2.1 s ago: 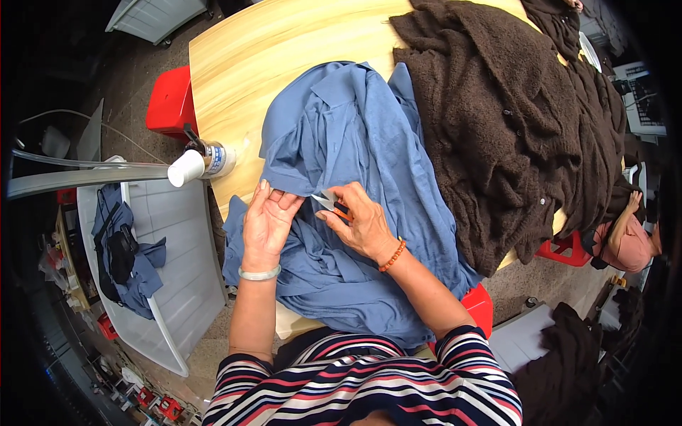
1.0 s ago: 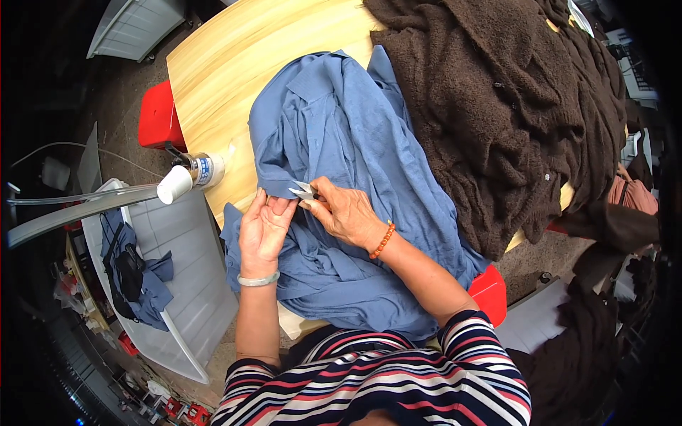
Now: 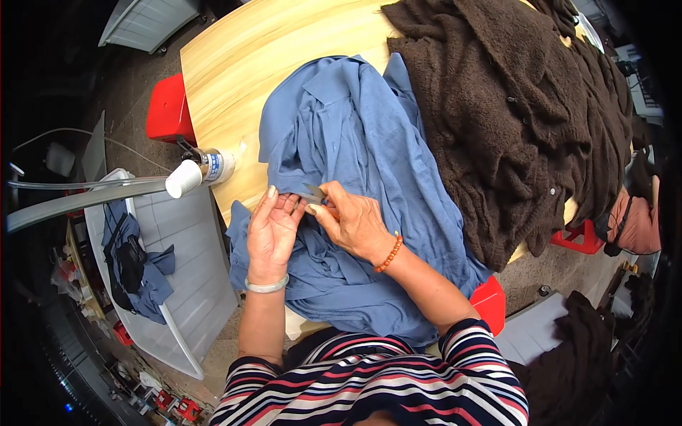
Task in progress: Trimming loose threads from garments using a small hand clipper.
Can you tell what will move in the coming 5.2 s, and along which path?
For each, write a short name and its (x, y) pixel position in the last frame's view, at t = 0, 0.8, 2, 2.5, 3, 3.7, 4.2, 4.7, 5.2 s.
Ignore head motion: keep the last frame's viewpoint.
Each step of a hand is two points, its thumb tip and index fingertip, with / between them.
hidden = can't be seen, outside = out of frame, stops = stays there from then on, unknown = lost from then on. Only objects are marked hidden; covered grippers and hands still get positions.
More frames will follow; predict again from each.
orange-handled thread clipper: (319, 197) (303, 193) (310, 195) (310, 194) (329, 193) (319, 199) (296, 173) (301, 177) (347, 182)
blue shirt: (337, 160) (339, 159) (337, 158) (338, 158) (339, 155) (336, 154) (339, 151) (339, 151) (297, 199)
left hand: (269, 191)/(278, 185) (279, 195)/(285, 190) (282, 194)/(291, 188) (284, 194)/(292, 189) (287, 179)/(293, 176) (278, 169)/(281, 163) (278, 175)/(284, 167) (281, 176)/(286, 171) (198, 253)/(197, 246)
right hand: (312, 208)/(324, 192) (304, 202)/(315, 196) (305, 203)/(317, 194) (311, 200)/(320, 193) (312, 197)/(322, 188) (310, 204)/(319, 189) (296, 184)/(304, 175) (300, 186)/(310, 181) (335, 192)/(349, 184)

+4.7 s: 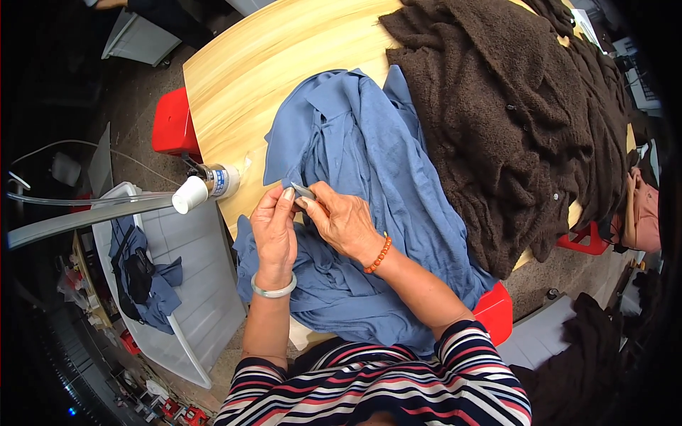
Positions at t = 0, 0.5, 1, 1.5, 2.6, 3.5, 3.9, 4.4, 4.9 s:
orange-handled thread clipper: (305, 193) (350, 196) (311, 277) (349, 225) (354, 246) (340, 202) (346, 204) (336, 221) (336, 204)
blue shirt: (341, 168) (302, 213) (327, 229) (309, 269) (324, 289) stops
blue shirt: hidden hidden (334, 129) (334, 129) (347, 171) (346, 163) stops
left hand: (286, 192)/(290, 187) (205, 266)/(205, 259) (300, 202)/(272, 166) (256, 261)/(266, 246) (313, 194)/(314, 193) (299, 203)/(298, 199) (298, 205)/(295, 201) (297, 205)/(297, 200) (298, 205)/(300, 200)
right hand: (304, 201)/(314, 196) (339, 206)/(353, 198) (321, 277)/(317, 270) (351, 238)/(348, 227) (358, 253)/(353, 241) (342, 206)/(340, 195) (341, 208)/(337, 186) (341, 226)/(337, 207) (338, 213)/(342, 197)

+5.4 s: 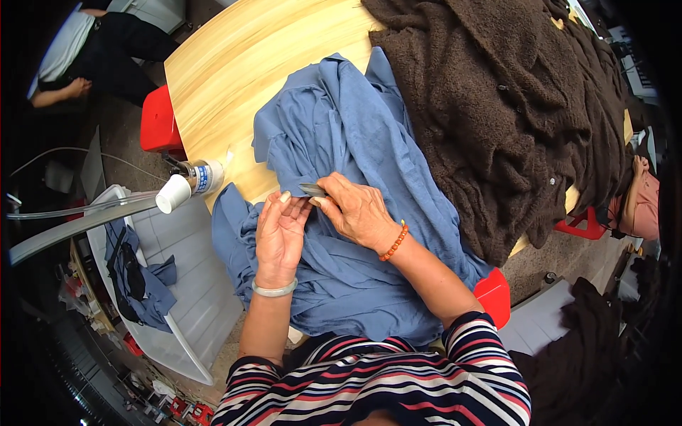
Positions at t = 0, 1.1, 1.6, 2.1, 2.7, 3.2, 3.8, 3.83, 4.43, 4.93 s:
orange-handled thread clipper: (315, 191) (318, 197) (322, 185) (303, 181) (286, 188) (292, 197) (294, 166) (293, 166) (355, 152) (359, 171)
blue shirt: (330, 149) (328, 149) (325, 145) (326, 145) (345, 150) (345, 153) (334, 135) (334, 135) (305, 177) (317, 179)
left hand: (282, 198)/(281, 193) (288, 171)/(292, 171) (279, 176)/(280, 175) (280, 181)/(284, 179) (265, 167)/(270, 160) (271, 164)/(276, 154) (275, 169)/(276, 160) (274, 170)/(276, 160) (221, 213)/(220, 207) (290, 153)/(285, 146)
right hand: (321, 200)/(323, 188) (320, 207)/(324, 192) (320, 195)/(324, 175) (307, 188)/(314, 180) (300, 199)/(305, 194) (297, 200)/(305, 190) (295, 178)/(305, 167) (294, 177)/(303, 167) (343, 158)/(357, 152) (354, 174)/(362, 174)

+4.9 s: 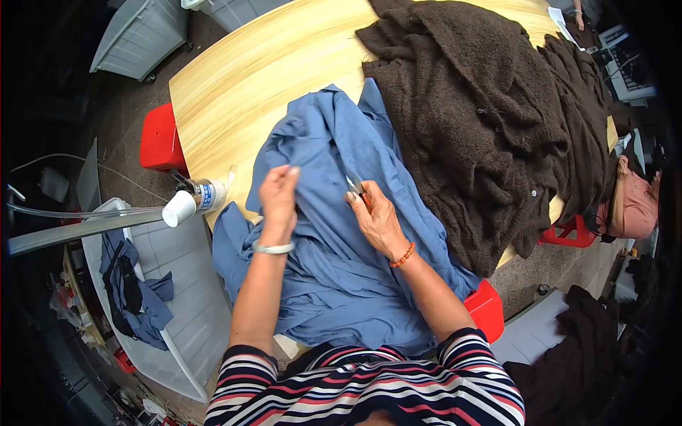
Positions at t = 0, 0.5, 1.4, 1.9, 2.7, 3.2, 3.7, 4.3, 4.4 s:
orange-handled thread clipper: (357, 191) (298, 279) (336, 228) (344, 251) (333, 241) (331, 231) (340, 239) (331, 223) (332, 221)
blue shirt: (320, 197) (287, 251) (313, 275) stops
left hand: (294, 173)/(290, 167) (231, 281)/(217, 276) (309, 211)/(309, 218) (299, 217)/(303, 218) (291, 219)/(291, 217) (296, 220)/(297, 222) stops
right hand: (353, 194)/(359, 194) (306, 285)/(306, 267) (336, 241)/(340, 224) (342, 262)/(346, 246) (345, 242)/(342, 233) (340, 236)/(339, 226) (337, 247)/(340, 231) (332, 230)/(342, 225) (334, 230)/(343, 225)

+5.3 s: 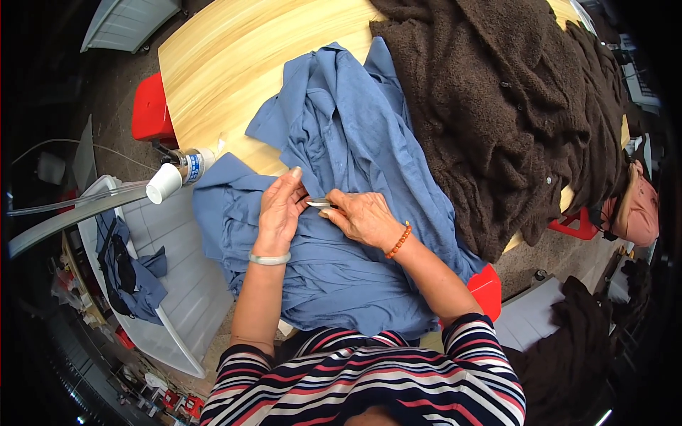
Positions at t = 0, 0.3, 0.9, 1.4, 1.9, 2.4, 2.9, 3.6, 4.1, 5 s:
orange-handled thread clipper: (323, 206) (324, 202) (310, 180) (314, 180) (318, 183) (298, 165) (268, 260) (332, 192) (342, 239) (338, 262)
blue shirt: (336, 155) (334, 153) (334, 148) (338, 144) (334, 144) (324, 135) (278, 223) (300, 306) stops
blue shirt: hidden hidden hidden hidden hidden hidden (347, 152) (347, 152) (310, 153) (280, 210)
left hand: (297, 175)/(296, 173) (296, 176)/(294, 175) (287, 181)/(294, 177) (289, 177)/(296, 172) (280, 161)/(283, 154) (265, 167)/(269, 160) (215, 270)/(221, 257) (296, 151)/(271, 129) (226, 154)/(222, 150) (210, 214)/(204, 202)
right hand: (326, 213)/(334, 203) (324, 214)/(335, 200) (310, 189)/(326, 185) (314, 190)/(328, 185) (314, 195)/(326, 181) (302, 179)/(314, 170) (275, 265)/(283, 249) (333, 202)/(337, 189) (348, 242)/(343, 230) (348, 260)/(339, 252)

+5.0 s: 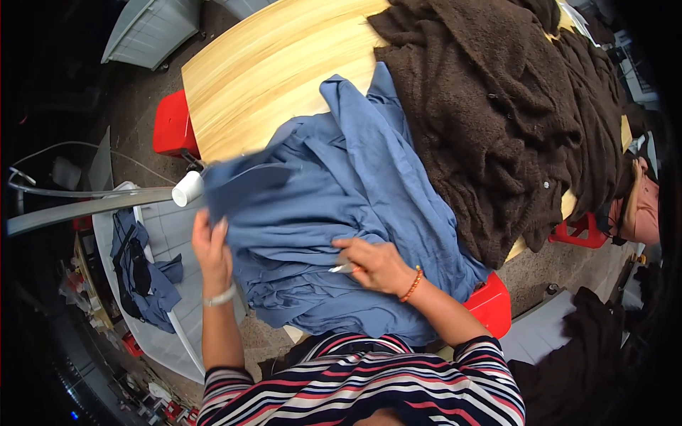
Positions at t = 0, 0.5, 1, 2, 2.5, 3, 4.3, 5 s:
orange-handled thread clipper: (345, 267) (345, 226) (348, 239) (298, 218) (317, 219) (332, 228) (356, 258) (357, 257)
blue shirt: (293, 208) (283, 230) (295, 235) (361, 286) (341, 284) (279, 255) (288, 247) (291, 247)
left hand: (229, 219)/(223, 208) (267, 253)/(254, 237) (278, 246)/(273, 240) (270, 252)/(266, 248) (331, 306)/(336, 301) unknown
right hand: (355, 266)/(347, 257) (348, 231)/(345, 220) (351, 243)/(346, 232) (308, 225)/(314, 216) (326, 225)/(325, 218) (336, 235)/(335, 225) (353, 269)/(354, 250) (344, 265)/(360, 258)

